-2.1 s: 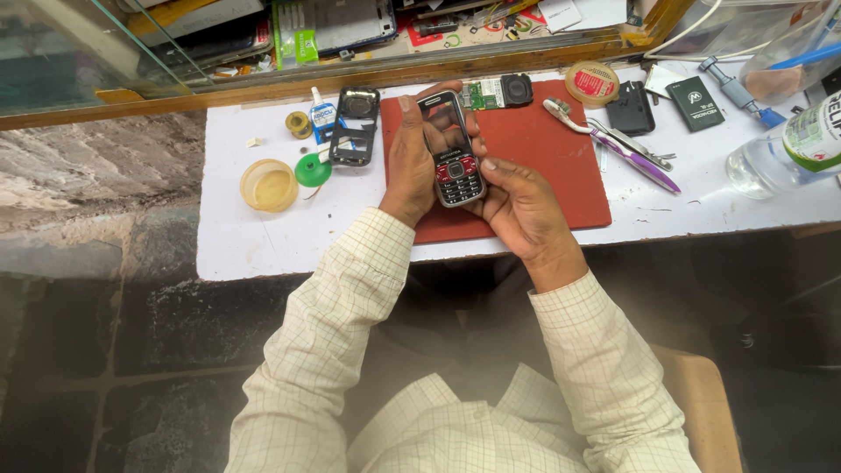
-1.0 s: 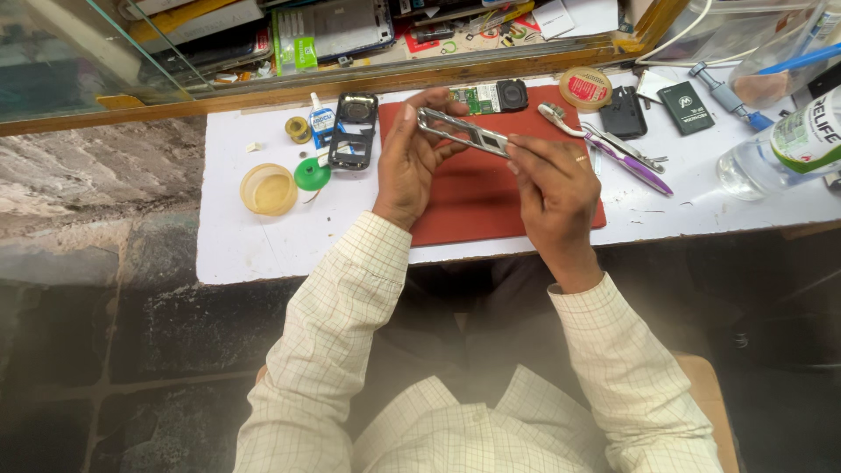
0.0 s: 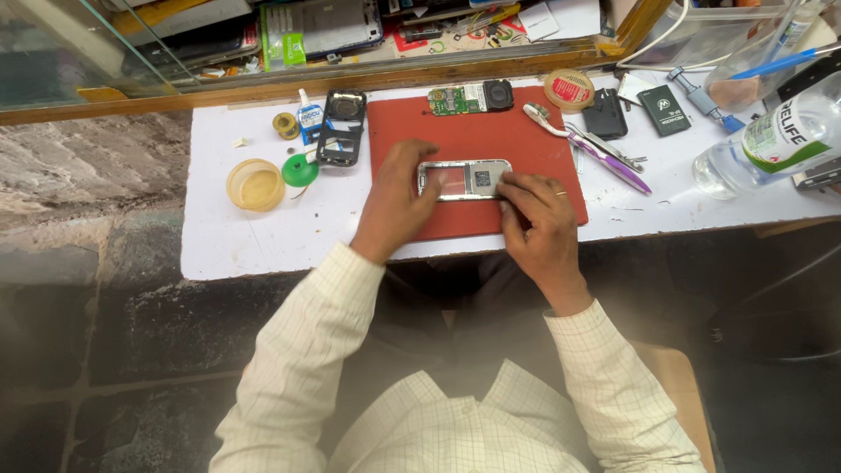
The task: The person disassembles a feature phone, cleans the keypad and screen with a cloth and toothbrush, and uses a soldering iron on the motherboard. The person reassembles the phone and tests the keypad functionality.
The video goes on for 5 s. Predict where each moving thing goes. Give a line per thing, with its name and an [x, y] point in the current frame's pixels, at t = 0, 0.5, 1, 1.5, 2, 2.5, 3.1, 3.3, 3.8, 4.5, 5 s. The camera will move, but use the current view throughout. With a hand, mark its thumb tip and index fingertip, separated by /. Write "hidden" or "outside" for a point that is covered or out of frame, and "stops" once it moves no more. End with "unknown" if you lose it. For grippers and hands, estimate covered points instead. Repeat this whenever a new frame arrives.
flat black phone battery: [664, 110] [664, 110] [664, 110] [664, 110] [664, 110] [654, 91] [649, 87] [653, 86] [651, 79] [652, 100] [652, 100]
grey-blue screwdriver: [696, 96] [696, 96] [696, 96] [696, 96] [696, 96] [696, 96] [696, 96] [696, 96] [671, 57] [680, 76] [674, 78]
left hand: [438, 180]/[430, 154] [435, 205]/[421, 159] stops
right hand: [503, 200]/[499, 183] [626, 146]/[630, 127] [670, 142]/[674, 147] [683, 110]/[697, 112] [684, 113]/[700, 116] [699, 86]/[728, 82] [702, 81]/[754, 73] [708, 79]/[751, 66] [681, 103]/[695, 102] [717, 122]/[747, 116] [707, 102]/[741, 99]

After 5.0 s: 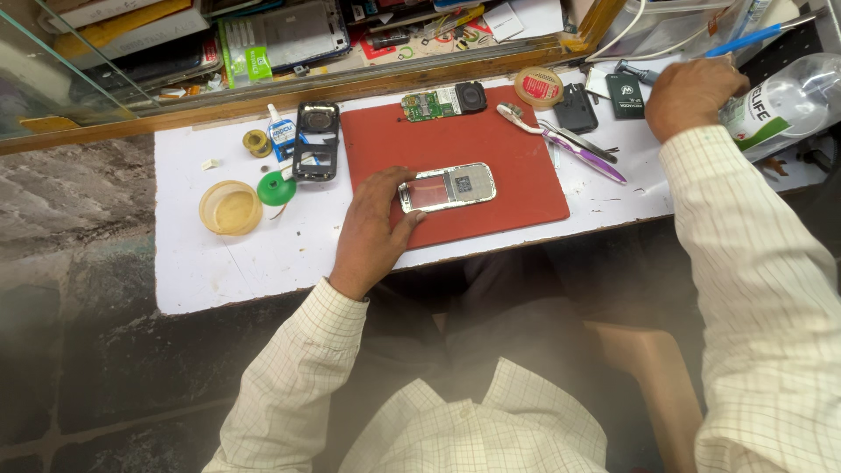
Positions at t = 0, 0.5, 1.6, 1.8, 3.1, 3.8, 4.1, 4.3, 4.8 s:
small blue cloth: hidden hidden [500, 156] [443, 198] [434, 229] [456, 222] [457, 222] [457, 236] [451, 232]
grey-blue screwdriver: [644, 75] [650, 77] [573, 73] stops
left hand: [421, 215]/[411, 175] [422, 217]/[412, 176] [426, 203]/[412, 176] [436, 211]/[434, 200] [420, 205]/[431, 212] [437, 222]/[444, 207] [440, 237]/[449, 207] [437, 235]/[442, 220] [425, 212]/[432, 217]
right hand: [672, 94]/[702, 90] [680, 93]/[703, 94] [512, 170]/[507, 138] [455, 220]/[459, 178] [447, 227]/[453, 210] [482, 201]/[456, 203] [485, 208]/[455, 210] [477, 218]/[474, 186] [470, 209]/[448, 210]

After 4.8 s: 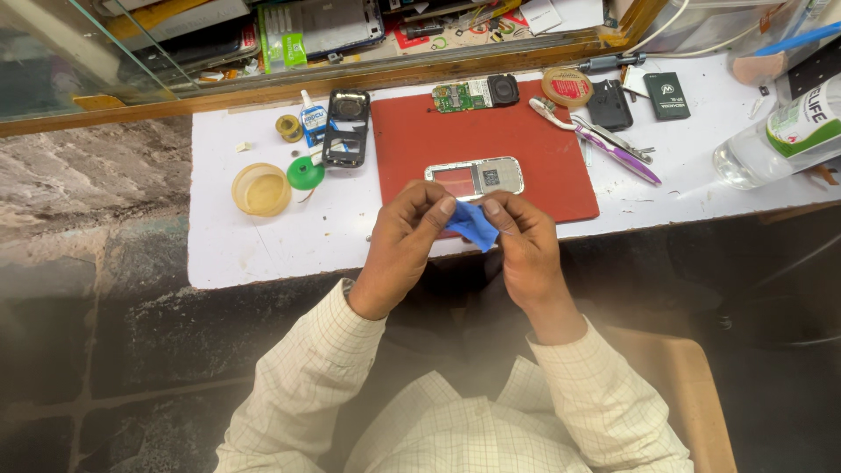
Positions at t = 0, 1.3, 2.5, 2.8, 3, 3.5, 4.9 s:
small blue cloth: [472, 223] [471, 216] [471, 186] [454, 194] [443, 193] [442, 191] hidden
left hand: [445, 203]/[452, 209] [450, 210]/[452, 199] [441, 211]/[421, 153] [442, 210]/[418, 150] [445, 211]/[413, 143] [443, 208]/[410, 142] [445, 207]/[408, 148]
right hand: [491, 202]/[468, 202] [491, 212]/[486, 190] [480, 184]/[478, 179] [468, 202]/[459, 199] [450, 190]/[444, 188] [454, 184]/[452, 174] [457, 193]/[454, 196]

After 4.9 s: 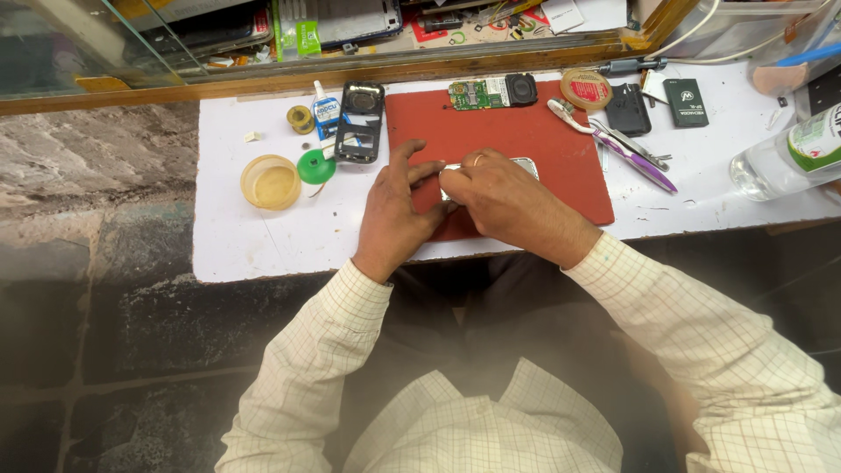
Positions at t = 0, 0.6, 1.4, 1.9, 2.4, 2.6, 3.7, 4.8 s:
small blue cloth: hidden [482, 173] [485, 191] [484, 192] [484, 194] [476, 177] [490, 194] hidden
right hand: [469, 192]/[467, 194] [493, 168]/[492, 167] [492, 178]/[491, 172] [473, 170]/[470, 165] [496, 184]/[501, 175] [490, 168]/[492, 162] [498, 180]/[498, 181] [479, 179]/[479, 177]

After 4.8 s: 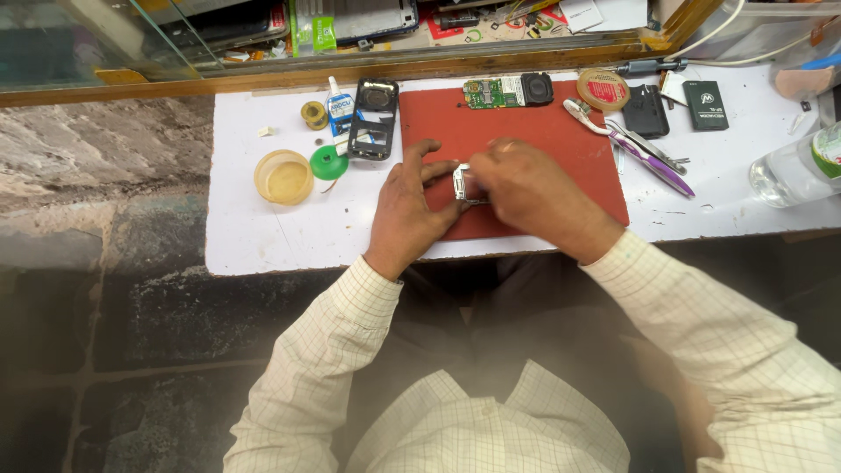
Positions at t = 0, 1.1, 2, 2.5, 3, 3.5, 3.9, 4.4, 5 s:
phone front housing with keypad: [499, 181] [502, 181] [495, 175] [497, 187] [489, 192] stops
small blue cloth: hidden [466, 183] [485, 166] [522, 155] [495, 198] [496, 195] [495, 186] [456, 181] [446, 188]
left hand: [465, 204]/[436, 143] [464, 204]/[437, 145] [466, 194]/[451, 166] [464, 153]/[453, 167] [457, 216]/[449, 147] [463, 214]/[443, 153] [460, 215]/[442, 155] [459, 215]/[439, 152] [460, 220]/[441, 145]
right hand: [490, 179]/[490, 177] [478, 174]/[474, 178] [495, 165]/[506, 163] [531, 156]/[558, 156] [510, 197]/[508, 188] [501, 186]/[504, 182] [500, 182]/[503, 176] [468, 180]/[473, 177] [460, 183]/[459, 182]

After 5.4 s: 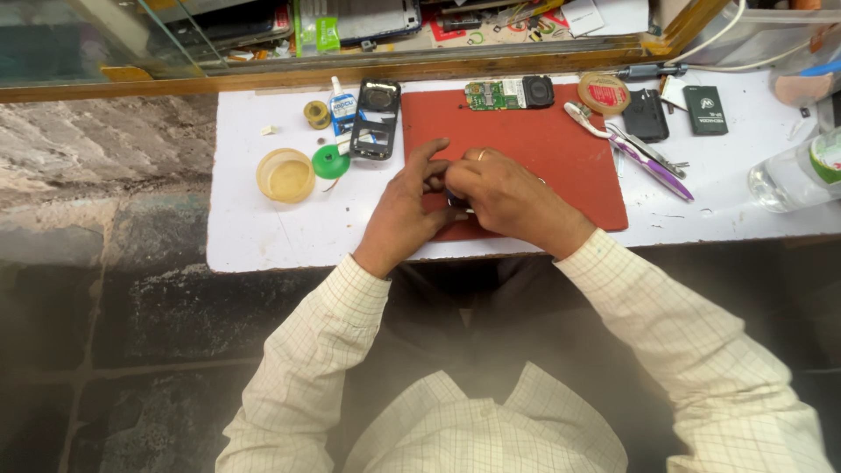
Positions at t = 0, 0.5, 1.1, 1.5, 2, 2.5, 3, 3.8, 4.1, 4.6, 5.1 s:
phone front housing with keypad: [494, 197] [494, 195] [495, 196] [494, 197] [496, 196] [494, 155] [484, 152] [480, 164] [480, 163] [485, 156] [482, 154]
small blue cloth: [456, 201] [454, 197] [454, 196] [481, 186] [527, 146] [636, 156] [619, 136] hidden hidden hidden hidden
purple and white toothbrush: [629, 148] [629, 148] [629, 148] [629, 148] [629, 148] [621, 146] [630, 131] [563, 134] [569, 133] [580, 129] [566, 129]
left hand: [464, 216]/[447, 141] [466, 218]/[445, 141] [466, 221]/[444, 141] [466, 221]/[445, 144] [466, 220]/[451, 153] [482, 140]/[464, 84] [445, 86]/[506, 98] [458, 92]/[506, 116] [456, 91]/[506, 111] [463, 89]/[503, 97] [461, 91]/[498, 103]
right hand: [466, 200]/[463, 200] [466, 198]/[466, 195] [469, 198]/[470, 199] [495, 181]/[491, 176] [537, 151]/[529, 141] [631, 168]/[635, 135] [627, 147]/[639, 115] [569, 143]/[563, 123] [574, 138]/[568, 118] [581, 140]/[587, 117] [568, 138]/[570, 116]

